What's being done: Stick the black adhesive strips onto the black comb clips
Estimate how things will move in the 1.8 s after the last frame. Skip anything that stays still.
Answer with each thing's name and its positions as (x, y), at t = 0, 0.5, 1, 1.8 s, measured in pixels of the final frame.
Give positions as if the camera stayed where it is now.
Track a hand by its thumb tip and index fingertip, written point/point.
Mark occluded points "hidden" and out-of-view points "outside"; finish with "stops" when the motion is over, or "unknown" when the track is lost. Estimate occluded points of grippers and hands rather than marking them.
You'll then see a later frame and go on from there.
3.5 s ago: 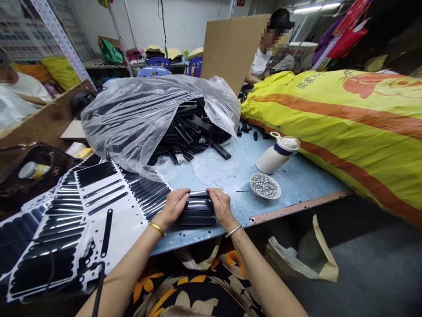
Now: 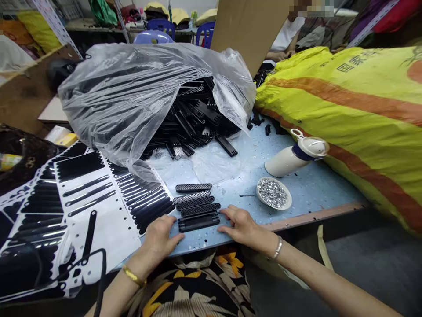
left hand: (180, 232)/(177, 225) (180, 225)/(176, 235) (179, 224)/(174, 199) (180, 188)/(183, 179)
right hand: (221, 226)/(219, 217) (221, 214)/(226, 223) (224, 211)/(215, 196) (210, 184)/(206, 187)

